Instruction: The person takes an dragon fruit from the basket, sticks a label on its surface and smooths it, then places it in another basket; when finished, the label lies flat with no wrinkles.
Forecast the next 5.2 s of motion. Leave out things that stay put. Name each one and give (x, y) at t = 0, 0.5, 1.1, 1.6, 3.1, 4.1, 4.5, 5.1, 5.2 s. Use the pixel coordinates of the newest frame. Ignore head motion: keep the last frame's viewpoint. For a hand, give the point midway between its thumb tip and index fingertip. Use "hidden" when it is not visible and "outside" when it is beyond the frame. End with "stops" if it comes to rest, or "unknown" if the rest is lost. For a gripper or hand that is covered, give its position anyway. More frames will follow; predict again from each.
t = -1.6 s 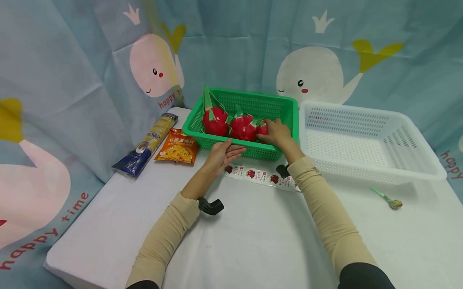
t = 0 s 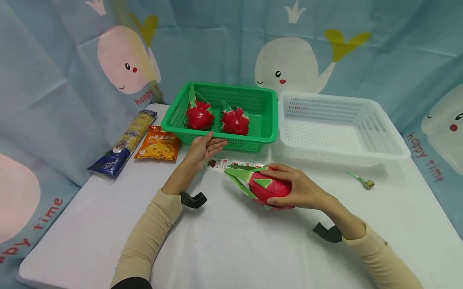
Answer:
red dragon fruit: (269, 188) (260, 191) (265, 192) stops
white label backing strip: (242, 165) (242, 165) (242, 165) (251, 166) (277, 164) (275, 169) stops
dragon fruit label sticker: (216, 164) (216, 164) (216, 164) (216, 164) (248, 148) (281, 154) (274, 165) (273, 181) (275, 188)
left hand: (210, 135) (210, 135) (210, 133) (211, 134) (237, 140) (215, 153) (261, 157) (259, 180) (260, 189)
right hand: (261, 189) (249, 195) (272, 164) (274, 172) (251, 146) (277, 146) (269, 160) (279, 178) (278, 183)

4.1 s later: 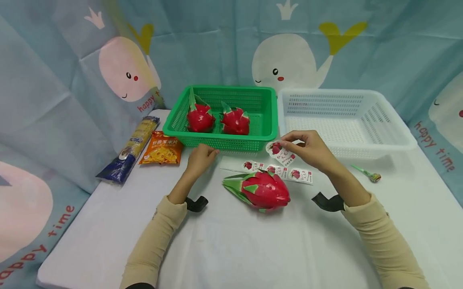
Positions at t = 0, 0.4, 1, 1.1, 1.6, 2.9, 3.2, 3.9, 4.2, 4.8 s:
dragon fruit label sticker: (280, 152) (273, 163) (273, 179) (275, 186) (276, 190) (272, 188) (273, 187) (273, 188) (273, 190) (273, 198)
left hand: (216, 154) (259, 156) (258, 179) (259, 188) (259, 194) (260, 189) (261, 191) (261, 190) (249, 172) (211, 136)
right hand: (275, 144) (268, 158) (279, 176) (278, 180) (281, 180) (272, 185) (270, 185) (273, 186) (272, 181) (241, 193)

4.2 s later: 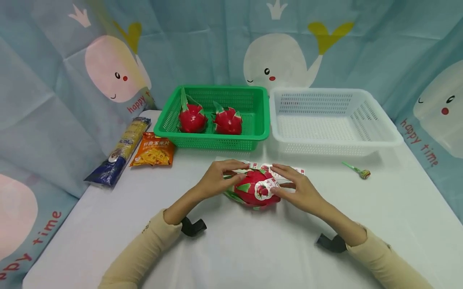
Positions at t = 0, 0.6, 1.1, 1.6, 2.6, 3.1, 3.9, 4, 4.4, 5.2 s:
red dragon fruit: (257, 189) (256, 192) (258, 191) (309, 133) (351, 131) stops
dragon fruit label sticker: (266, 189) (266, 198) (265, 193) (322, 139) (355, 133) (353, 131) stops
left hand: (242, 172) (204, 136) (203, 137) (203, 137) (204, 137) (202, 137) (203, 137) (203, 137) (197, 136) (192, 136)
right hand: (265, 180) (235, 193) (237, 186) (298, 120) (342, 117) (338, 111) (253, 107) (247, 108) (230, 112) (220, 115)

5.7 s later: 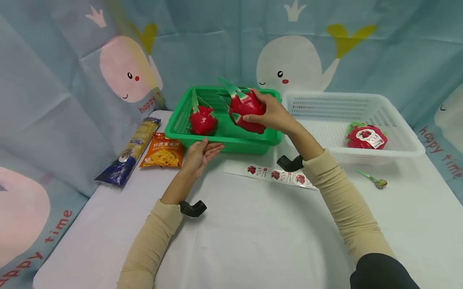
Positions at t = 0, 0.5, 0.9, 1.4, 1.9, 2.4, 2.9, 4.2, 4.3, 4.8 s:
red dragon fruit: (247, 111) (266, 154) (258, 193) stops
white label backing strip: (271, 174) (271, 174) (271, 174) (271, 174) (270, 174) (274, 172) (276, 172) (278, 167) (279, 167) (286, 176)
dragon fruit label sticker: (257, 171) (257, 171) (257, 171) (257, 171) (257, 171) (257, 171) (257, 171) (287, 152) (287, 153) (282, 162)
left hand: (205, 139) (205, 139) (205, 139) (206, 139) (206, 138) (232, 155) (234, 157) (236, 150) stops
right hand: (243, 102) (265, 150) (252, 191) (275, 172) (286, 177) (290, 179) (293, 177) (286, 146) (286, 147) (279, 154)

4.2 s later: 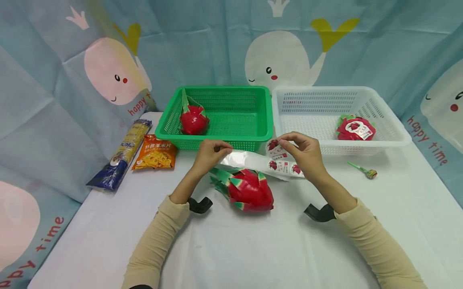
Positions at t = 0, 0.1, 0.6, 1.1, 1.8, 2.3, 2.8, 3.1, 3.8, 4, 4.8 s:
white label backing strip: (262, 164) (263, 164) (267, 172) stops
dragon fruit label sticker: (277, 149) (277, 150) (272, 158) (265, 165) (264, 194) (262, 194) (258, 195) stops
left hand: (227, 149) (226, 150) (224, 149) (252, 158) (249, 196) (249, 194) (248, 195) (247, 195) (236, 185) (215, 156) (191, 137)
right hand: (275, 142) (275, 143) (270, 150) (259, 154) (268, 188) (268, 186) (264, 202) (260, 204) (271, 202) (256, 187) (223, 189)

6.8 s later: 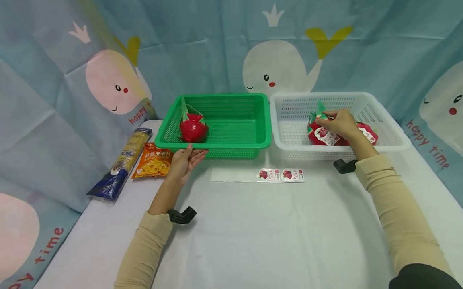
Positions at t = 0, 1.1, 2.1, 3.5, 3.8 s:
red dragon fruit: (193, 128) (193, 128) (212, 126) (244, 197) (243, 195)
left hand: (191, 145) (178, 121) (206, 122) (237, 198) (235, 197)
right hand: (317, 114) (331, 161) (350, 146) (350, 146) (327, 158)

